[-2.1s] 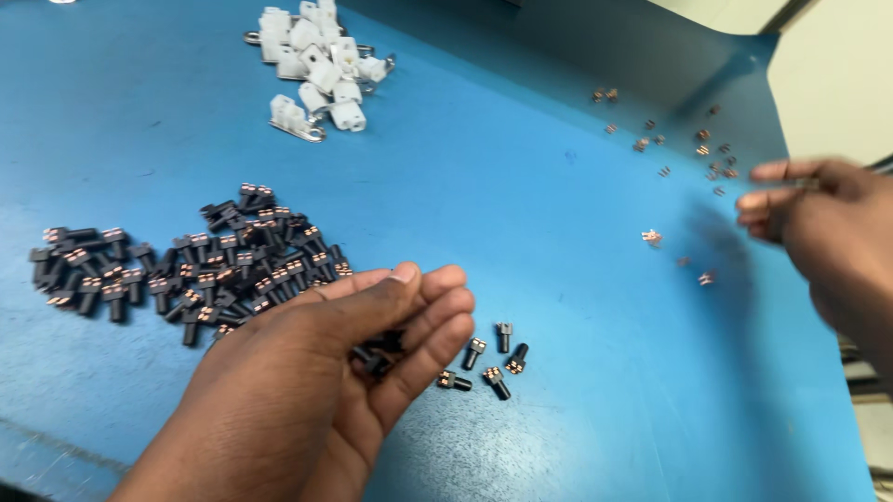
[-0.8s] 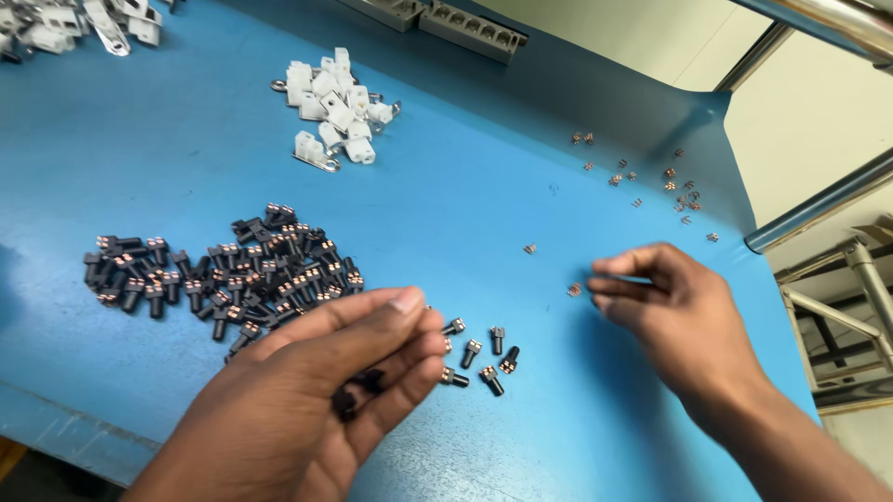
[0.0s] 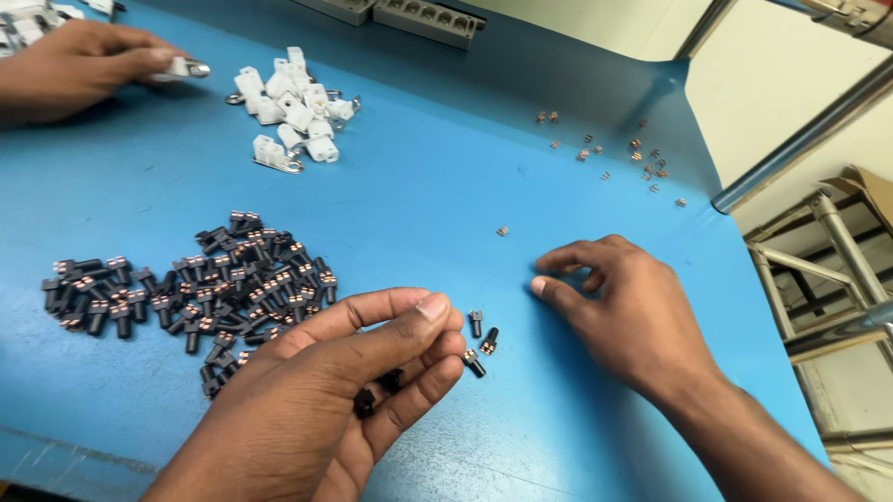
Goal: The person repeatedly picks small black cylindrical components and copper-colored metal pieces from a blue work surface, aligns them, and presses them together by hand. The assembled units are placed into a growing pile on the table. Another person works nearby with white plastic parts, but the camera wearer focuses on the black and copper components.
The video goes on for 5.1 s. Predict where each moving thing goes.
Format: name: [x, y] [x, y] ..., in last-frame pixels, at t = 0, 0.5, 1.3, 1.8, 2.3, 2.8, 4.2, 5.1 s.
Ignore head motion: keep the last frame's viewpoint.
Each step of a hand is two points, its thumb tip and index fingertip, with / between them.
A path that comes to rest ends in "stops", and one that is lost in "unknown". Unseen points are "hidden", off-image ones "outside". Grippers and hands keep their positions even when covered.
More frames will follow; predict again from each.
handful of black cylindrical parts: [374, 393] [395, 364] [384, 377] [363, 337] [369, 322] [373, 321] [420, 359] [446, 291]
black cylindrical part: hidden [437, 258] [480, 331] [486, 336] [486, 336] [486, 336] hidden hidden
black cylindrical part: hidden hidden hidden [403, 275] [408, 242] [406, 229] hidden hidden
small copper clip: [539, 276] [472, 242] hidden hidden hidden hidden hidden hidden
small copper clip: [502, 231] [502, 231] [502, 231] [507, 224] [404, 220] [400, 223] hidden hidden
small copper clip: hidden hidden [558, 288] [558, 288] hidden hidden [528, 294] [449, 269]
left hand: [412, 312]/[417, 321] [419, 269]/[457, 285] [378, 338]/[394, 323] [372, 251]/[403, 279] [367, 227]/[410, 266] [378, 223]/[416, 256] [395, 324]/[413, 344] [410, 282]/[429, 303]
right hand: [538, 283]/[546, 273] [502, 250]/[483, 218] [510, 331]/[509, 302] [508, 221]/[507, 223] [435, 238]/[428, 207] [431, 238]/[430, 202] [537, 304]/[541, 304] [476, 283]/[477, 248]

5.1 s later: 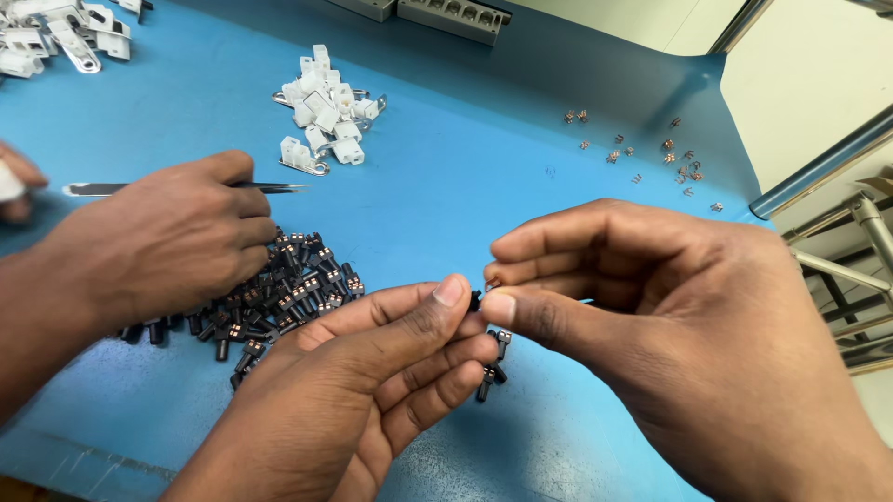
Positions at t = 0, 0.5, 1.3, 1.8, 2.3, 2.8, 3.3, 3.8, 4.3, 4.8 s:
handful of black cylindrical parts: [476, 300] [466, 328] hidden hidden hidden hidden hidden hidden hidden hidden
bunch of copper clips: hidden hidden [598, 137] [598, 137] [598, 137] [586, 180] [593, 200] [590, 232] [554, 307] [542, 329]
left hand: [440, 291]/[457, 311] [441, 317]/[462, 326] [375, 343]/[398, 350] [365, 183]/[305, 113] [551, 239]/[526, 200] [580, 315]/[583, 300] [557, 283]/[562, 276] [557, 254]/[542, 223] [589, 251]/[539, 230] unknown
right hand: [512, 297]/[512, 259] [490, 356]/[479, 297] [438, 298]/[418, 270] [628, 342]/[624, 318] [646, 174]/[640, 171] [646, 157]/[592, 153] [647, 207]/[590, 183] [608, 207]/[596, 192] [599, 278]/[574, 256] [653, 299]/[644, 289]

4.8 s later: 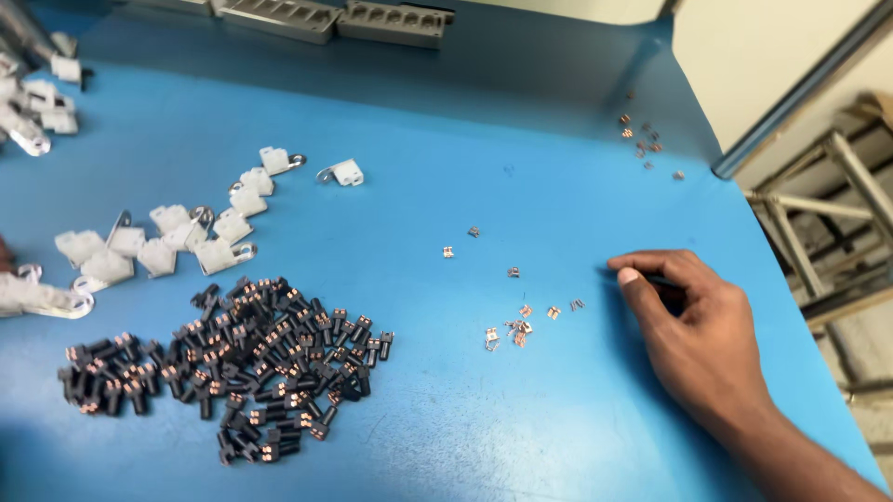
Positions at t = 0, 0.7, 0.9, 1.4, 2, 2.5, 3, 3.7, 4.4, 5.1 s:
handful of black cylindrical parts: hidden hidden hidden hidden outside outside outside [348, 486] [371, 479] outside
black cylindrical part: hidden hidden hidden hidden outside outside outside [386, 379] [417, 382] [461, 442]
small copper clip: hidden hidden hidden hidden hidden hidden [439, 382] [460, 329] [481, 328] outside
right hand: [625, 279]/[617, 269] [625, 278]/[616, 272] [624, 278]/[616, 271] [628, 275]/[615, 268] [625, 256]/[618, 247] [711, 239]/[689, 224] [623, 323]/[624, 310] [506, 293]/[509, 289] [546, 282]/[531, 278] [489, 407]/[472, 397]

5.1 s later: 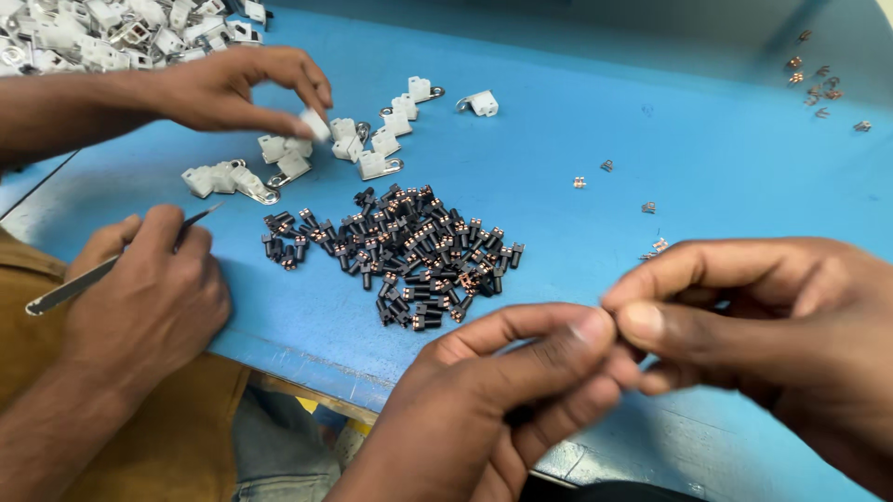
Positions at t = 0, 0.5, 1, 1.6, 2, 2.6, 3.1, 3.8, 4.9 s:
handful of black cylindrical parts: [519, 414] [463, 419] [449, 418] [532, 362] [521, 351] [507, 378] [516, 376] [533, 378] [520, 395]
black cylindrical part: [615, 328] [533, 225] stops
black cylindrical part: hidden hidden hidden [559, 283] [566, 252] [582, 290] [548, 281] hidden hidden
black cylindrical part: hidden hidden hidden hidden hidden hidden hidden [588, 265] [613, 290]
small copper clip: hidden hidden hidden [628, 258] [613, 236] [582, 275] hidden hidden hidden
small copper clip: [579, 183] [579, 183] [579, 183] [579, 183] [579, 183] [579, 183] [579, 183] [616, 242] [630, 286]
left hand: [572, 334]/[592, 334] [447, 333]/[490, 349] [430, 362]/[455, 334] [545, 241]/[555, 271] [531, 253]/[548, 250] [543, 270]/[559, 279] [511, 337]/[523, 317] [563, 285]/[579, 259] [585, 310]/[603, 289]
right hand: [634, 313]/[610, 309] [522, 209]/[523, 195] [476, 279]/[478, 273] [663, 250]/[645, 246] [650, 215]/[609, 229] [594, 268]/[574, 263] [576, 259]/[573, 248] [648, 208]/[613, 226] [642, 252]/[616, 293]

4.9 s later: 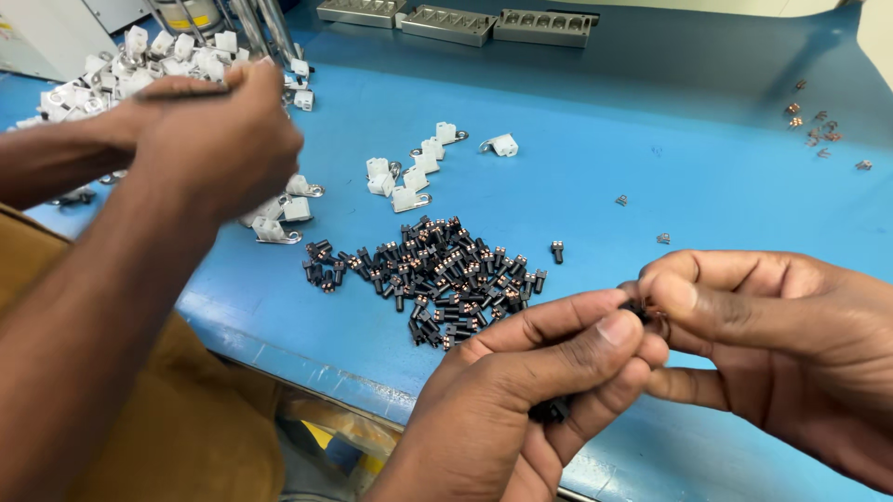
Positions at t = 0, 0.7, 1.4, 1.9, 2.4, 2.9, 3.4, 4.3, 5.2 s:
handful of black cylindrical parts: [550, 410] [547, 431] [526, 405] [541, 397] [548, 393] [557, 388] [570, 368] [510, 409] [557, 380]
black cylindrical part: [635, 310] [613, 351] [584, 328] stops
black cylindrical part: hidden hidden hidden hidden hidden [610, 303] [642, 272] [602, 321] [602, 321]
small copper clip: [621, 201] [621, 201] [621, 201] [632, 322] [649, 303] [675, 279] [653, 267] hidden hidden
left hand: [610, 327]/[625, 310] [577, 354]/[591, 353] [528, 354]/[545, 346] [548, 322]/[567, 317] [596, 316]/[605, 309] [590, 264]/[591, 290] [605, 249]/[602, 267] [517, 357]/[520, 341] [542, 323]/[558, 320]
right hand: [660, 278]/[637, 317] [633, 329]/[623, 328] [630, 200]/[636, 192] [674, 312]/[655, 317] [691, 292]/[662, 298] [714, 246]/[663, 263] [678, 229]/[606, 268] [642, 297]/[636, 276] [699, 363]/[698, 352]

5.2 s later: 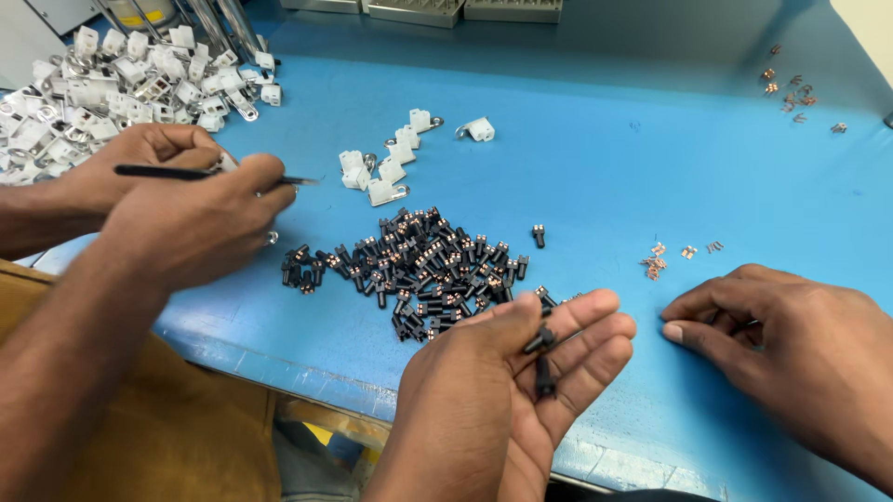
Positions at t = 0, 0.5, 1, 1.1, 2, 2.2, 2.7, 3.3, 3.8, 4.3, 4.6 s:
handful of black cylindrical parts: [541, 365] [546, 367] [562, 396] [560, 402] [529, 391] [545, 392] [556, 382] [547, 395] [549, 394] [551, 393] [531, 397]
black cylindrical part: [540, 340] [578, 275] [633, 283] [639, 290] [593, 332] stops
black cylindrical part: hidden hidden hidden hidden hidden hidden [608, 272] [641, 306] [614, 332] [597, 341] [597, 341]
small copper clip: [666, 323] [669, 254] [638, 281] [639, 287] hidden hidden hidden hidden hidden hidden hidden
small copper clip: hidden hidden hidden hidden [656, 255] [656, 248] [620, 263] hidden hidden hidden hidden
left hand: [523, 310]/[541, 305] [564, 274]/[582, 253] [604, 299]/[622, 291] [604, 306]/[620, 298] [532, 305]/[553, 318] [555, 285]/[571, 303] [578, 261]/[597, 271] [598, 290]/[614, 300] [548, 356]/[538, 329] [562, 324]/[546, 351] [530, 338]/[551, 357]
right hand: [683, 336]/[682, 325] [706, 235]/[676, 244] [672, 254]/[632, 272] [668, 258]/[629, 277] [669, 249]/[679, 244] [666, 247]/[670, 243] [657, 261]/[648, 238] [648, 295]/[637, 274] [646, 311]/[648, 307] [679, 204]/[684, 188] [661, 245]/[666, 214]

